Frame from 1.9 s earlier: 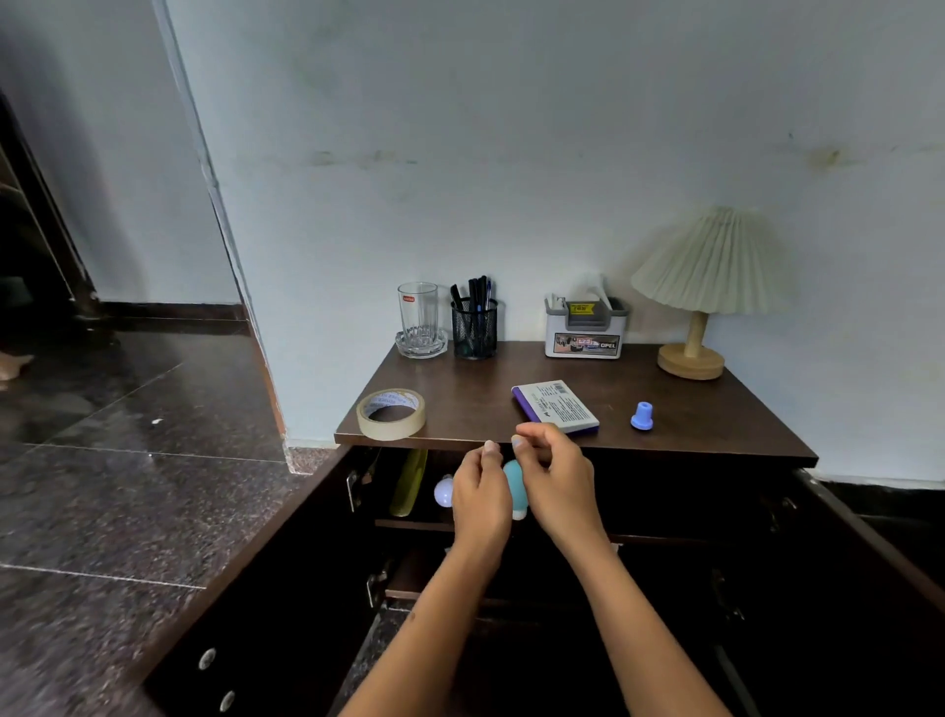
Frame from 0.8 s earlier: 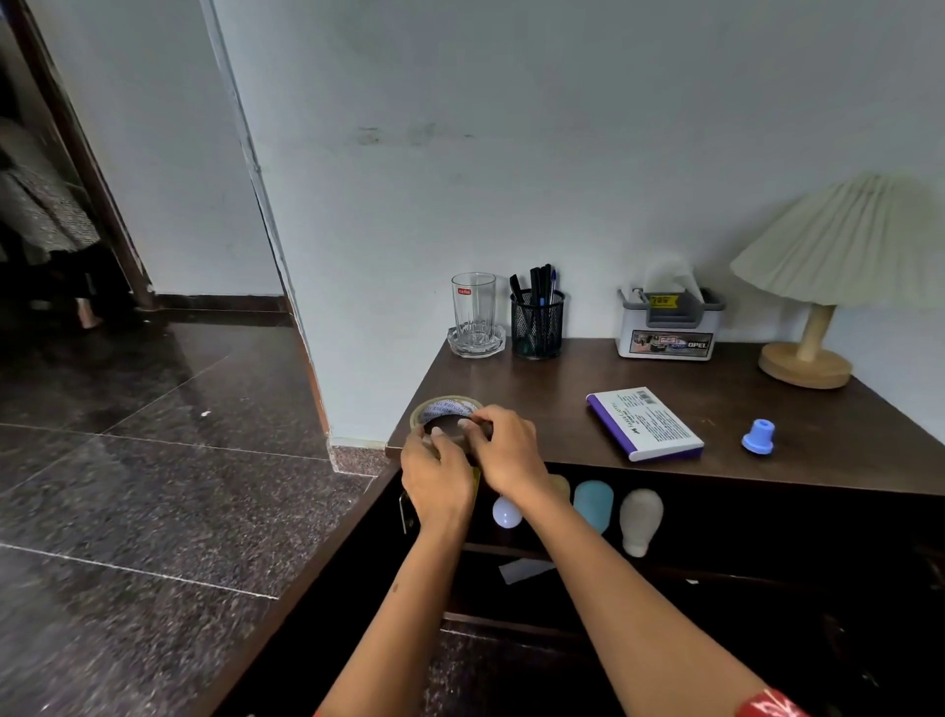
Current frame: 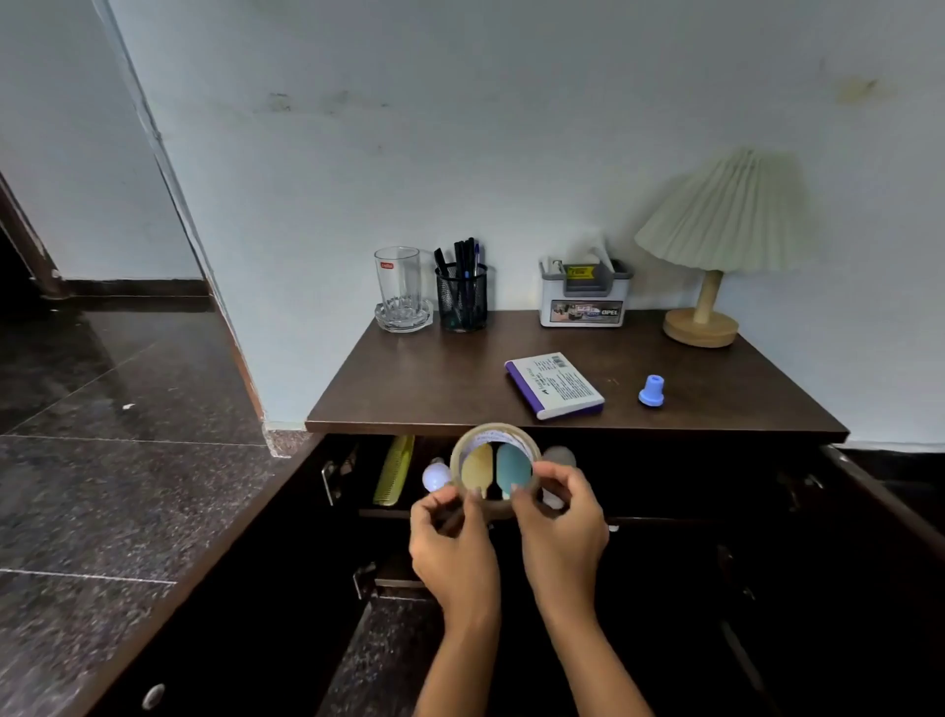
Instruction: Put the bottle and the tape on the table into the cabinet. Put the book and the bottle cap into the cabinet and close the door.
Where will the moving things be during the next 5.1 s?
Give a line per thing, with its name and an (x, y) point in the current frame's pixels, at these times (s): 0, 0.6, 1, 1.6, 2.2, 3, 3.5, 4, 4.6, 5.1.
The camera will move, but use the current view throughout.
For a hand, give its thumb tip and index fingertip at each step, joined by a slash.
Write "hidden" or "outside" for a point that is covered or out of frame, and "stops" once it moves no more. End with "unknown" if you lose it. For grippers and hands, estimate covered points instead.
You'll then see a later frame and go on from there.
roll of tan tape: (496, 467) (610, 511) (629, 497) (609, 488) (606, 488) (593, 492) stops
white and purple book-like box: (554, 384) (554, 384) (554, 384) (554, 384) (554, 384) (554, 384) (554, 384) (552, 381) (553, 378) (577, 426)
left hand: (469, 488)/(459, 491) (593, 523)/(576, 512) (606, 522)/(600, 493) (605, 516)/(602, 488) (607, 513)/(594, 494) (543, 451)/(552, 438) (543, 396)/(540, 382) (547, 377)/(539, 378) (536, 391)/(519, 381) (563, 462)/(530, 437)
right hand: (519, 484)/(534, 464) (632, 525)/(652, 513) (650, 507)/(664, 501) (636, 489)/(649, 486) (636, 490)/(649, 486) (619, 405)/(614, 411) (598, 380)/(607, 360) (588, 387)/(601, 379) (578, 392)/(597, 373) (599, 451)/(625, 421)

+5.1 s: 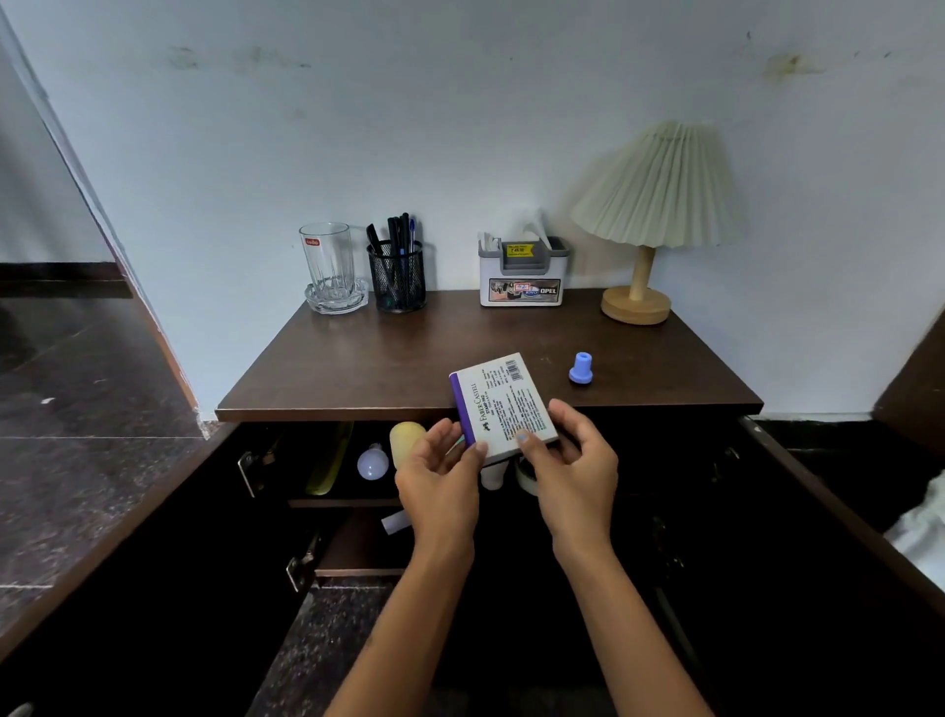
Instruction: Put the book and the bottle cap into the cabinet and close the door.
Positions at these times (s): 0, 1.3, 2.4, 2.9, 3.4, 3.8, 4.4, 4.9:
white and purple book-like box: (502, 407) (618, 487) (611, 466) (605, 465) (594, 458) stops
left hand: (483, 443)/(454, 419) (597, 525)/(593, 497) (600, 512)/(599, 488) (602, 508)/(595, 483) (597, 503)/(588, 481) (604, 502)/(594, 484) (573, 466)/(571, 454) (570, 378)/(587, 374)
right hand: (520, 431)/(548, 400) (639, 520)/(653, 507) (624, 485)/(641, 481) (612, 484)/(632, 482) (613, 482)/(627, 478) (616, 485)/(624, 477) (624, 463)/(622, 459) (615, 362)/(623, 346)

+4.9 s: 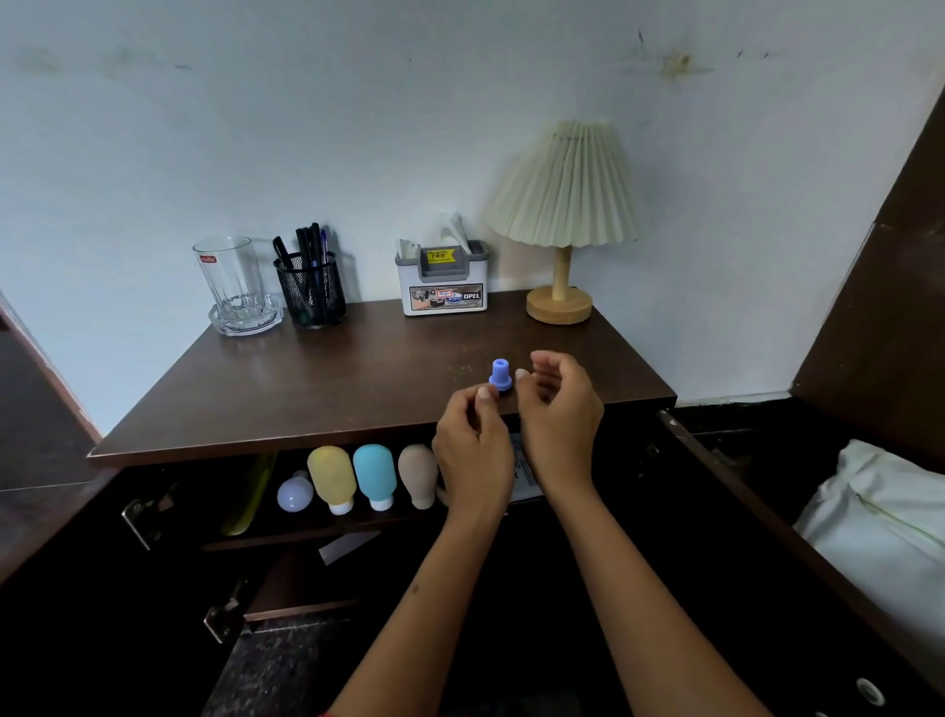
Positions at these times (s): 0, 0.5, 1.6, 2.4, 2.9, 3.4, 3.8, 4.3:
small blue bottle cap: (501, 375) (503, 371) (524, 407) (549, 474) (572, 465) stops
left hand: (479, 388)/(497, 382) (482, 338)/(508, 370) (484, 380)/(532, 400) (508, 441)/(552, 466) (538, 428)/(551, 461) (537, 426)/(554, 455) stops
right hand: (525, 368)/(534, 350) (496, 378)/(511, 359) (518, 397)/(521, 402) (545, 470)/(551, 463) (575, 469)/(576, 455) (574, 470)/(573, 460) (575, 470)/(576, 461) (571, 469)/(569, 464)

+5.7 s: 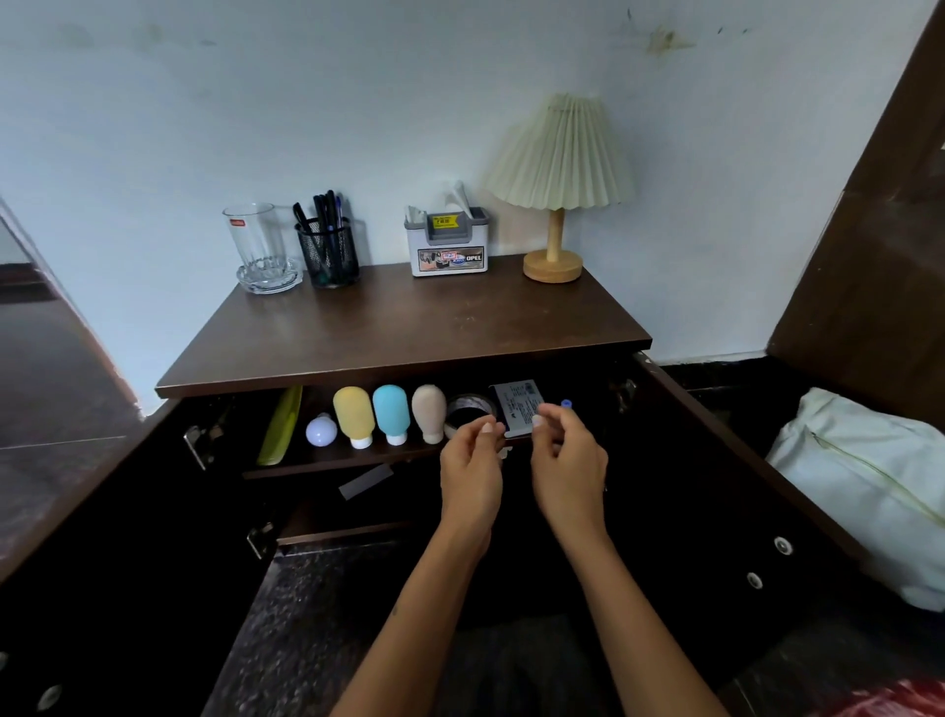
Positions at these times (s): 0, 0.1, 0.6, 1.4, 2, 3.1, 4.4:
dark brown cabinet door: (118, 577) (118, 577) (118, 577) (101, 621) (148, 615) (274, 532) (317, 473)
dark brown cabinet door: (716, 510) (716, 510) (716, 510) (701, 514) (658, 515) (564, 478) (539, 446)
left hand: (488, 424)/(499, 413) (479, 430)/(487, 419) (247, 455)/(253, 448) outside (19, 708)/(78, 655) (322, 556)/(288, 574) (407, 441)/(389, 453)
right hand: (542, 412)/(541, 399) (546, 412)/(545, 398) (710, 435)/(738, 423) (760, 474)/(788, 503) (711, 555)/(696, 552) (531, 531)/(537, 519) (442, 431)/(456, 431)

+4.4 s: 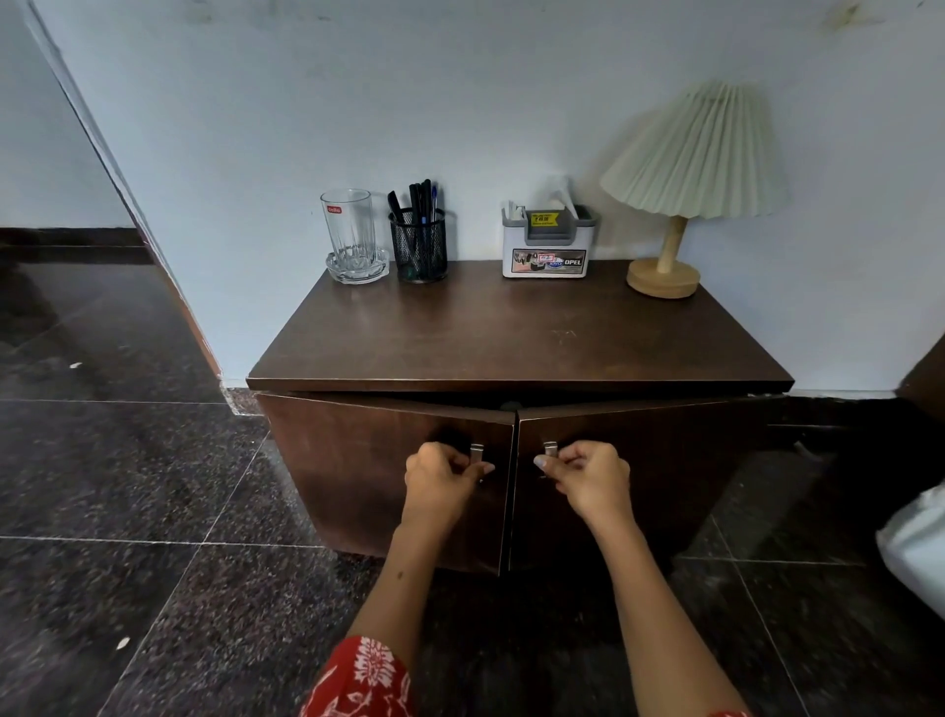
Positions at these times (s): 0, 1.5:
dark brown cabinet door: (396, 485) (394, 464)
left hand: (492, 462)/(471, 472) (496, 434)/(473, 440)
right hand: (531, 456)/(546, 459) (524, 434)/(542, 439)

